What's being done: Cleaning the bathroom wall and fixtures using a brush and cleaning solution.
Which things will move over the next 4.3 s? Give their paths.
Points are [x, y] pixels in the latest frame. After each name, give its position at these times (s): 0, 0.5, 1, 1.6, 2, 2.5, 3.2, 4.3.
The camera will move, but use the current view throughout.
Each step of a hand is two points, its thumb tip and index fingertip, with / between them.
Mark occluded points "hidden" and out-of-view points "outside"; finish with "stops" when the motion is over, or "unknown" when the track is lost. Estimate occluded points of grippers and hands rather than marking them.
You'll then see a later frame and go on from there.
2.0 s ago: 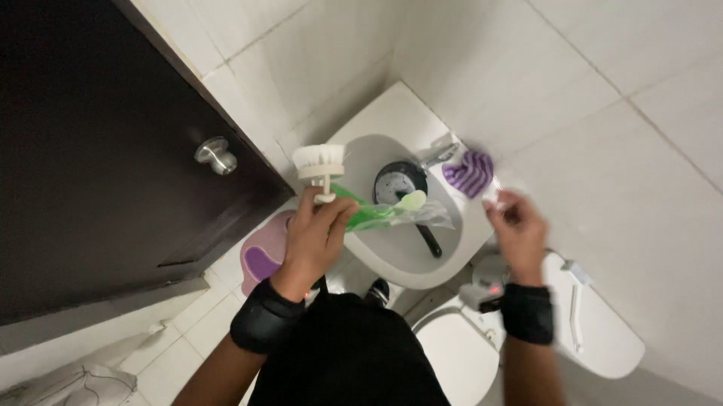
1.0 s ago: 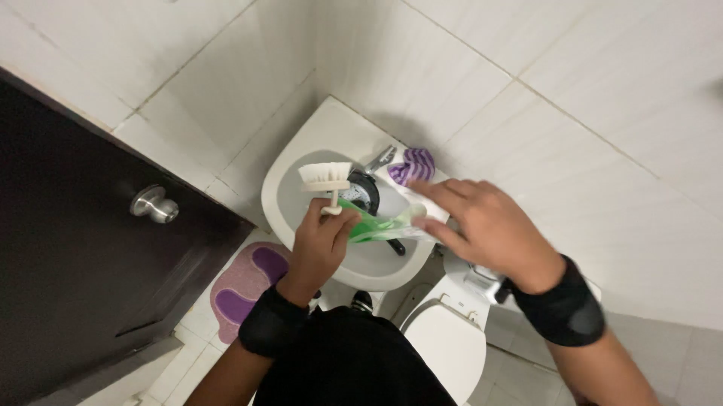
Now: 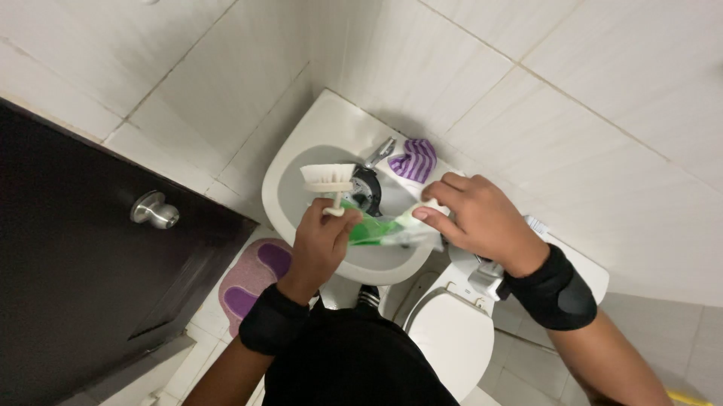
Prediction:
white scrub brush: [329, 183] [333, 181] [359, 172] [373, 192] [320, 203] [351, 203] [359, 187] [373, 196]
clear pouch of green cleaning solution: [384, 229] [389, 230] [401, 211] [614, 254] [583, 247] stops
small white screw cap: [434, 206] [426, 205] [450, 218] [613, 228] [604, 227] stops
left hand: [356, 223]/[358, 214] [362, 220]/[362, 212] [383, 213]/[383, 206] [385, 223]/[388, 218] [331, 232]/[338, 225] [355, 231]/[363, 230] [303, 192]/[314, 189] [294, 200]/[301, 188]
right hand: [416, 213]/[432, 204] [414, 216]/[422, 203] [440, 258]/[444, 230] [627, 268]/[625, 262] [620, 256]/[633, 242] [393, 230]/[392, 225] [384, 188]/[385, 199] [375, 189]/[380, 184]

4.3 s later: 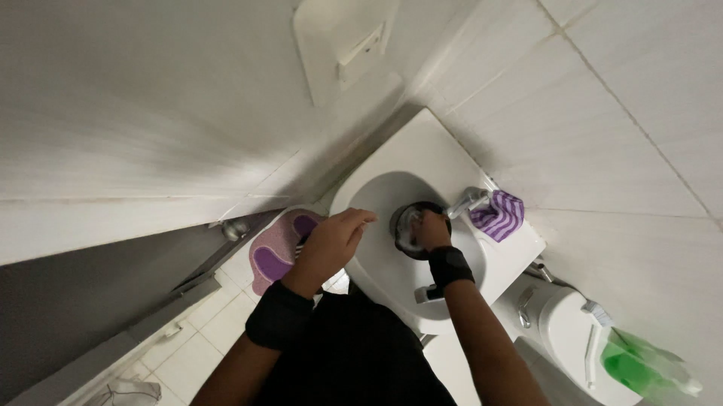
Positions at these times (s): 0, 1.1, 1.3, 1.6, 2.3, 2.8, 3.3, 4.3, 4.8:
left hand: [363, 227]/[373, 217] [356, 236]/[361, 222] [358, 241]/[362, 226] [354, 243]/[359, 227] [358, 254]/[357, 229] [354, 256]/[355, 231] [343, 262]/[342, 238] [338, 260]/[342, 239] [335, 251]/[339, 233]
right hand: [414, 220]/[419, 215] [424, 229]/[424, 226] [416, 229]/[417, 223] [418, 230]/[417, 227] [416, 231]/[416, 228] [418, 225]/[416, 221] [413, 229]/[414, 226] [421, 227]/[424, 226] [433, 236]/[435, 232]

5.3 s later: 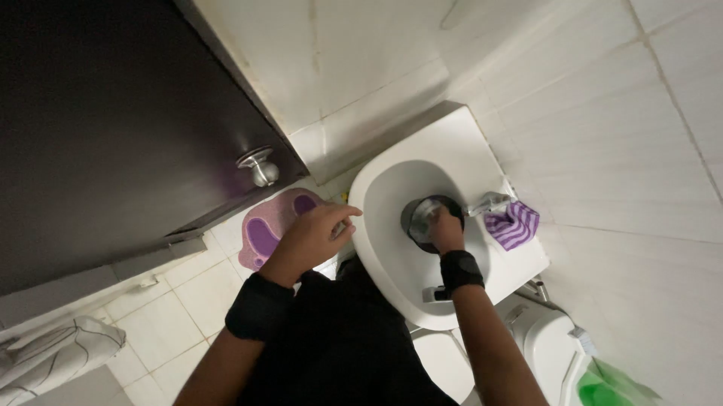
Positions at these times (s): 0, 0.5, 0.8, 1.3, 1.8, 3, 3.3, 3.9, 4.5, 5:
white scrub brush: [425, 214] [425, 213] [432, 215] [420, 206] [416, 215] [420, 213] [424, 212] [420, 223] [506, 223] [478, 226]
left hand: [353, 229]/[359, 212] [351, 230]/[354, 213] [355, 227]/[358, 212] [374, 234]/[381, 220] [390, 242]/[392, 234] [376, 229]/[372, 224] [378, 227]/[375, 223] [388, 232]/[386, 226] [440, 197]/[438, 193] [436, 183]/[434, 180]
right hand: [436, 218]/[439, 214] [438, 216]/[440, 210] [444, 219]/[446, 217] [432, 214]/[434, 208] [427, 219]/[425, 209] [431, 217]/[431, 215] [428, 223]/[428, 224] [433, 226]/[432, 226] [516, 244]/[520, 239] [481, 244]/[484, 244]

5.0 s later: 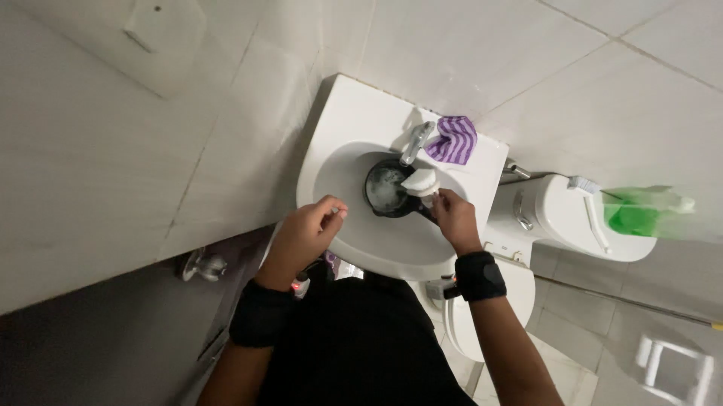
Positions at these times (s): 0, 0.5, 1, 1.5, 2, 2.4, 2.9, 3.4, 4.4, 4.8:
white scrub brush: [421, 183] [394, 176] [386, 176] [378, 174] [376, 179] [374, 182] [378, 194] [379, 185] stops
left hand: [344, 214]/[342, 208] [330, 220]/[327, 217] [331, 216]/[328, 212] [339, 223]/[333, 217] [335, 228]/[332, 223] [336, 227]/[332, 221] [336, 223]/[331, 218] [332, 231]/[329, 225] [324, 235]/[321, 229] [320, 238]/[318, 233]
right hand: [435, 197]/[438, 193] [407, 176]/[406, 175] [396, 177]/[396, 176] [391, 173]/[387, 170] [390, 176]/[384, 173] [387, 182]/[381, 176] [390, 195]/[387, 188] [388, 190]/[388, 185] [391, 182]/[386, 178] [393, 179]/[386, 172]

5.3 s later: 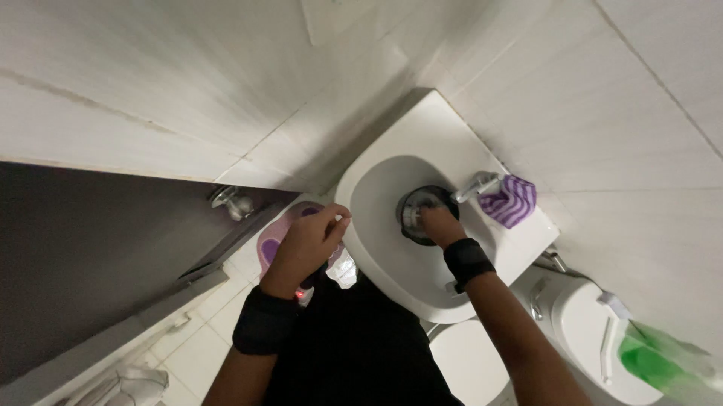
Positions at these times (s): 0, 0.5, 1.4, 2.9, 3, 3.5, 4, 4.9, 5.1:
white scrub brush: [415, 215] [452, 227] [448, 253] [444, 249] [451, 239] [437, 244] [433, 241] [416, 260] [419, 259]
left hand: [348, 223]/[347, 215] [364, 223]/[364, 216] [356, 232]/[360, 223] [345, 224]/[346, 216] [343, 221]/[343, 215] [338, 226]/[338, 217] [333, 227]/[332, 218] [340, 237]/[342, 226] [344, 242]/[347, 231]
right hand: [425, 218]/[424, 215] [471, 242]/[472, 236] [457, 268]/[461, 266] [446, 261]/[451, 253] [446, 255]/[452, 246] [434, 250]/[439, 244] [433, 251]/[435, 244] [420, 262]/[416, 265] [424, 269]/[421, 264]

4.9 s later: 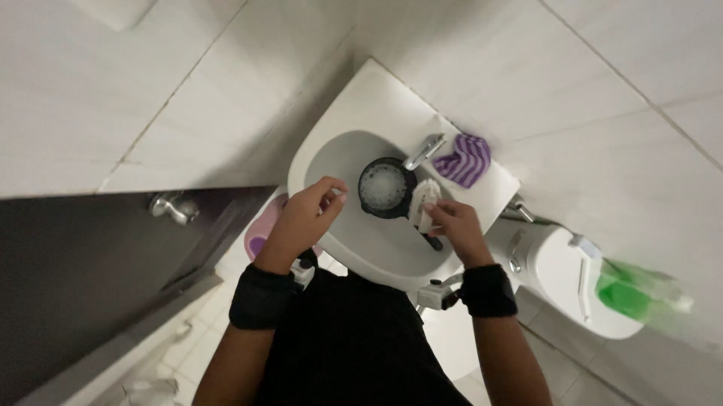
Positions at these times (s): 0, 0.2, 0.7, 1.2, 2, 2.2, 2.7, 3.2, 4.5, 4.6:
white scrub brush: [425, 205] [427, 202] [442, 209] [430, 242] [530, 331] outside outside outside outside outside
left hand: [344, 199]/[344, 188] [350, 203]/[350, 192] [378, 243]/[379, 236] [367, 258]/[367, 250] [382, 290]/[383, 281] [395, 311]/[397, 302] outside outside outside outside
right hand: [429, 205]/[426, 210] [435, 210]/[430, 207] [427, 225]/[427, 222] [419, 253]/[418, 250] [511, 352]/[514, 338] outside outside outside outside outside

